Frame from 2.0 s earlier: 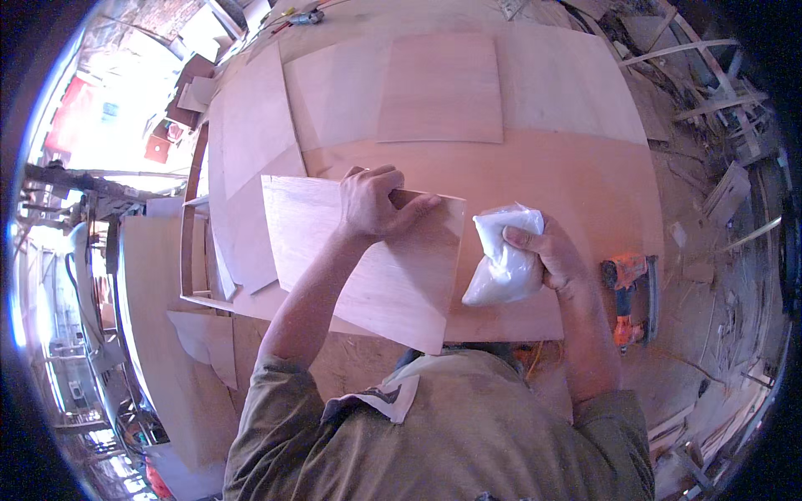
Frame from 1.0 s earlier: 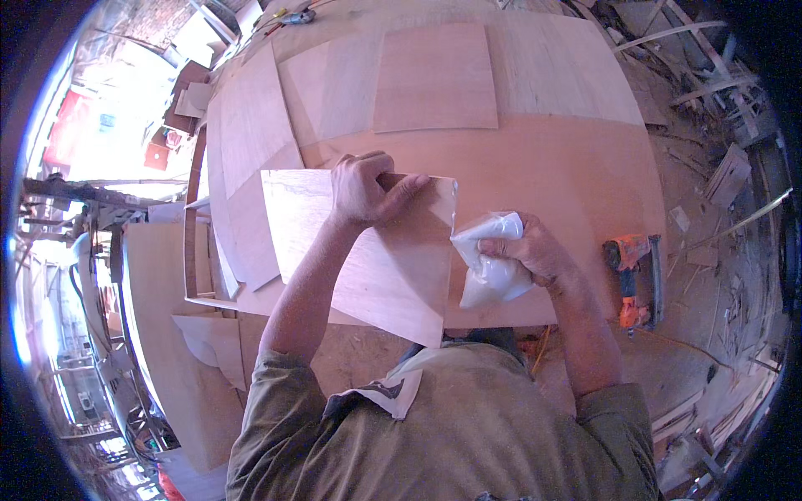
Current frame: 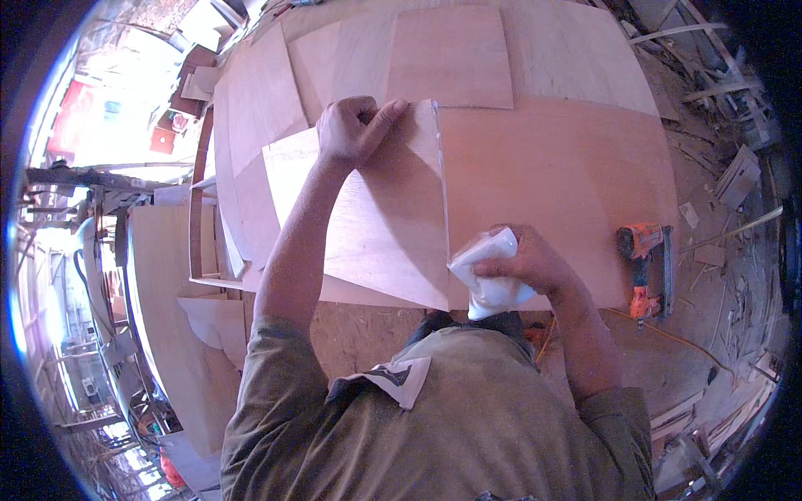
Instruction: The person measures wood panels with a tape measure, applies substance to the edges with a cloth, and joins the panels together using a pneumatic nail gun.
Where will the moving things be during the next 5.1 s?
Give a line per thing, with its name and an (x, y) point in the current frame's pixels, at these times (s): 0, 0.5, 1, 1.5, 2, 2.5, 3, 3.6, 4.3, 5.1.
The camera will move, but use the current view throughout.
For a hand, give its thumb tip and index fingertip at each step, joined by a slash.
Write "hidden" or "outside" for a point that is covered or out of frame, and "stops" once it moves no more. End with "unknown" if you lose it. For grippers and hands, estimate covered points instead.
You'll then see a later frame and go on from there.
rectangular plywood panel: (367, 207) (361, 194) (394, 218) (406, 227) stops
squarish reddish plywood panel: (451, 56) (451, 56) (451, 56) (443, 55) (439, 52) (440, 67) (313, 152) (224, 213) (220, 227) (218, 257)
white plastic bag of glue: (489, 272) (488, 294) (570, 263) (536, 132) (519, 128) (569, 165) (478, 303) (340, 336) (334, 333) (350, 331)
left hand: (403, 107)/(371, 130) (382, 91)/(358, 118) (444, 137)/(418, 142) (403, 100)/(378, 104) (400, 95)/(382, 104) (403, 111)/(409, 112) (372, 187)/(392, 175) (301, 212)/(323, 190) (293, 223)/(317, 198) (291, 240)/(311, 215)
right hand: (479, 271)/(480, 251) (479, 301)/(481, 277) (576, 251)/(578, 233) (562, 103)/(540, 97) (531, 98)/(519, 101) (597, 143)/(580, 131) (499, 292)/(516, 249) (331, 328)/(347, 285) (331, 321)/(345, 282) (353, 316)/(374, 272)

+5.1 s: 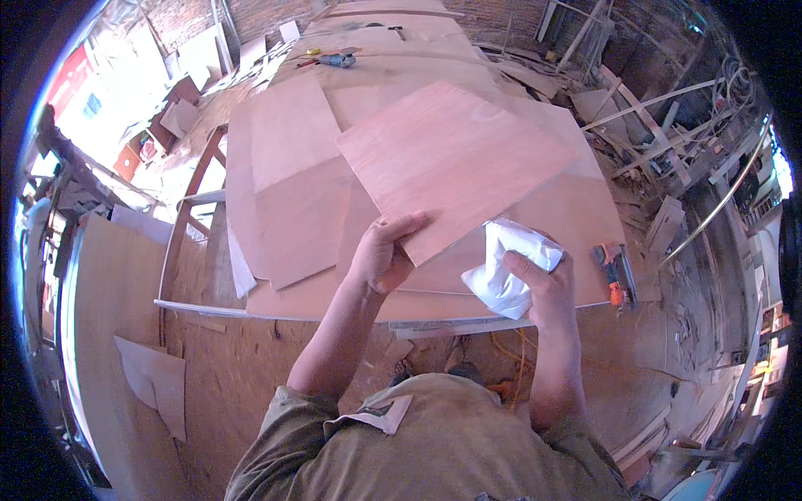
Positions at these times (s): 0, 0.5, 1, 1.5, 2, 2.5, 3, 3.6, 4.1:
rectangular plywood panel: (439, 269) (439, 269) (439, 269) (439, 269) (439, 269) (439, 269) (439, 269) (439, 269) (409, 263)
squarish reddish plywood panel: (451, 167) (447, 177) (428, 192) (412, 206) (341, 206) (347, 231) (407, 215) (550, 278) (553, 314)
white plastic bag of glue: (509, 267) (527, 265) (526, 267) (524, 264) (539, 189) (518, 195) (526, 195) stops
left hand: (418, 215)/(425, 205) (401, 228)/(412, 217) (380, 241)/(391, 228) (359, 250)/(370, 237) (308, 285)/(300, 266) (324, 303)/(313, 287) (359, 269)/(355, 250) (417, 210)/(413, 204) (419, 230)/(410, 212)
right hand: (510, 254)/(511, 231) (530, 251)/(532, 231) (535, 251)/(537, 233) (535, 247)/(540, 234) (546, 172)/(548, 173) (522, 185)/(534, 192) (537, 189)/(550, 190) (566, 319)/(561, 317) (547, 356)/(540, 350)

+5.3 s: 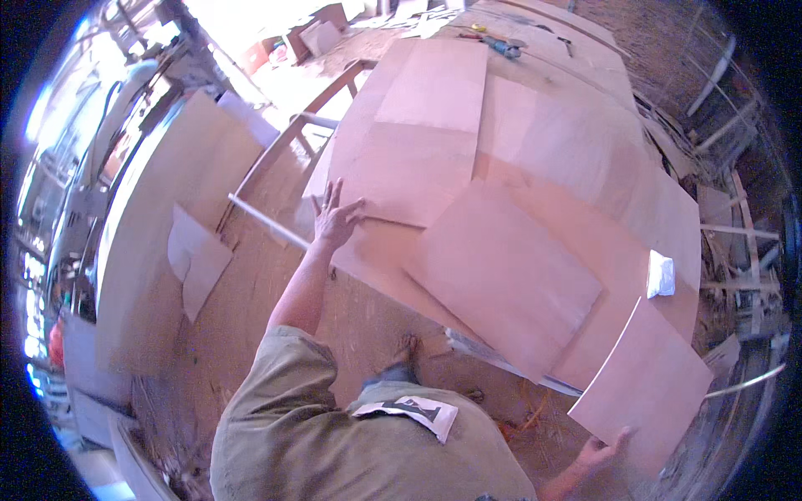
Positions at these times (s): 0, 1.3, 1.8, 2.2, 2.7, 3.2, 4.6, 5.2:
rectangular plywood panel: (504, 276) (495, 281) (482, 260) stops
squarish reddish plywood panel: (644, 386) (597, 370) (574, 363) (584, 357) (580, 359) (584, 355) (579, 347) (586, 346)
long two-tone plywood sheet: (424, 129) (447, 130) stops
left hand: (362, 220)/(365, 203) (529, 379)/(560, 339) (495, 368)/(537, 340) (500, 365)/(536, 342) (506, 366)/(535, 339) (504, 353)/(534, 327) stops
right hand: (611, 432)/(624, 432) (575, 402)/(577, 398) (547, 393)/(556, 393) (563, 383)/(565, 384) (529, 387)/(553, 379) (554, 378)/(544, 380) (616, 376)/(629, 375) (618, 343)/(633, 340)

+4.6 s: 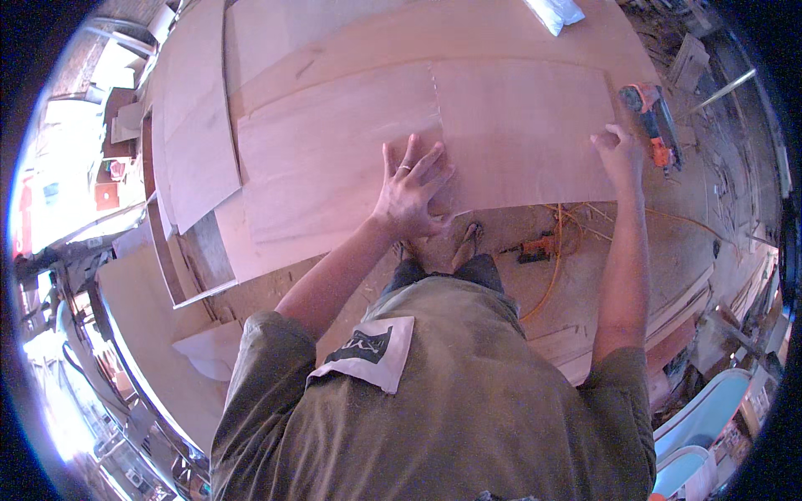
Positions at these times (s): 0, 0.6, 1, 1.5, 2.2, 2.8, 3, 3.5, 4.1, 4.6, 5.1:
rectangular plywood panel: (338, 153) (338, 153) (338, 153) (338, 153) (338, 153) (338, 153) (340, 152) (345, 165) (347, 173) (341, 170) (342, 164)
squarish reddish plywood panel: (529, 134) (533, 129) (532, 125) (528, 125) (531, 130) (533, 130) (531, 125) (531, 112) (524, 109) (523, 121) (520, 121)
left hand: (442, 216)/(451, 168) (444, 211)/(450, 166) (448, 215)/(449, 169) (448, 216)/(449, 171) (449, 214)/(453, 167) (430, 216)/(422, 159) (289, 182)/(246, 175) (286, 205)/(256, 206) (307, 259)/(273, 234) (290, 264)/(280, 249) (286, 259)/(283, 247)
right hand: (594, 138)/(609, 128) (566, 103)/(581, 88) (454, 68)/(452, 59) (454, 68)/(452, 60) (575, 153)/(598, 133) (574, 211)/(599, 163) (591, 201)/(610, 151) (595, 183)/(602, 126) (573, 179)/(570, 127) (464, 209)/(452, 197) (465, 204)/(456, 196)

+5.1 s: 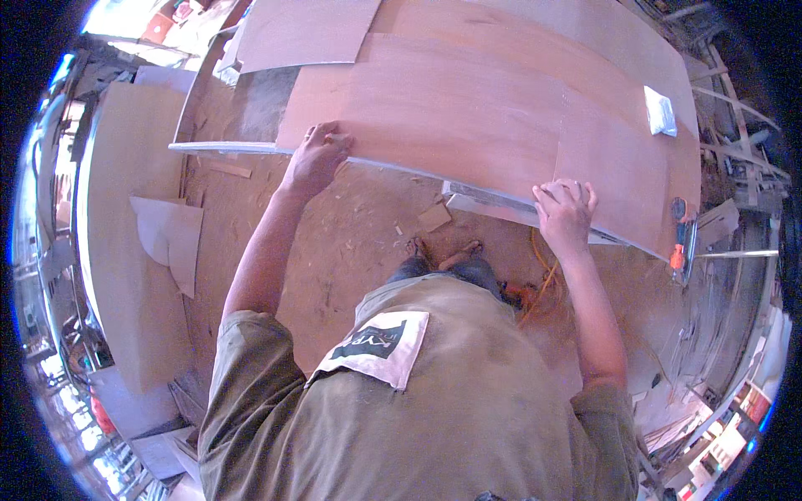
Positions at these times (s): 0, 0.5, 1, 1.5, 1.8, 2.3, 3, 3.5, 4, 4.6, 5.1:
squarish reddish plywood panel: (614, 169) (613, 167) (603, 170) (602, 169) (601, 170) (593, 170) (602, 169) (601, 163) (604, 164) (611, 164) (611, 164)
left hand: (344, 154)/(350, 141) (391, 164)/(380, 124) (529, 212)/(542, 177) (528, 205)/(534, 175) (526, 205)/(532, 177) (526, 203)/(534, 175) (529, 206)/(534, 176) (530, 206)/(537, 178) (527, 204)/(536, 179) (531, 207)/(536, 179) (491, 189)/(503, 154)
right hand: (541, 203)/(539, 192) (543, 207)/(544, 189) (630, 246)/(652, 216) (628, 245)/(651, 211) (628, 244)/(650, 209) (637, 248)/(648, 213) (582, 119)/(584, 103) (556, 84)/(552, 75) (558, 84)/(552, 74) (608, 122)/(620, 103) (653, 212)/(666, 204)

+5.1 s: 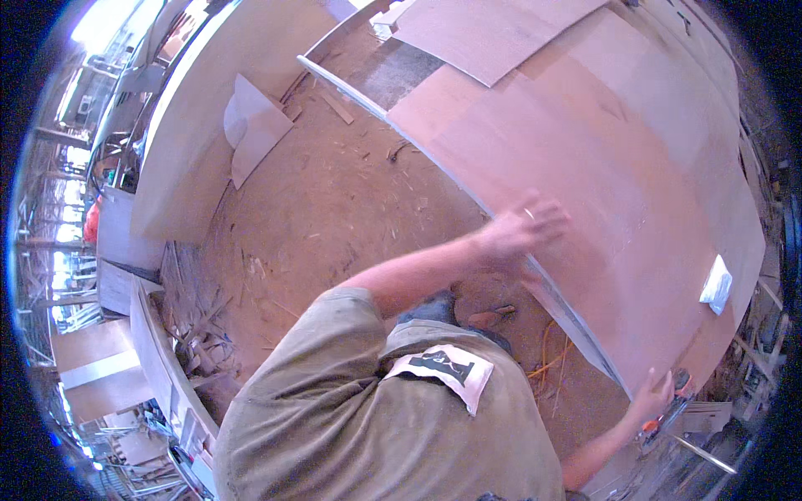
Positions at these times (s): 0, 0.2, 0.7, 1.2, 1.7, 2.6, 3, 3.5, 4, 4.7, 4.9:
left hand: (533, 259)/(561, 236) (456, 182)/(474, 149) (428, 155)/(445, 143) (426, 152)/(442, 143) (503, 193)/(517, 157) (576, 289)/(602, 275) (564, 288)/(600, 271) (558, 289)/(601, 259) (556, 298)/(601, 267) (601, 265)/(615, 207) (599, 266)/(614, 208)
right hand: (655, 368)/(670, 368) (598, 326)/(618, 313) (572, 305)/(580, 287) (573, 308)/(579, 289) (605, 327)/(630, 311) (647, 356)/(666, 369) (626, 386)/(652, 373) (624, 389)/(646, 372) (625, 391)/(647, 375) (660, 341)/(677, 346) (659, 340)/(675, 347)

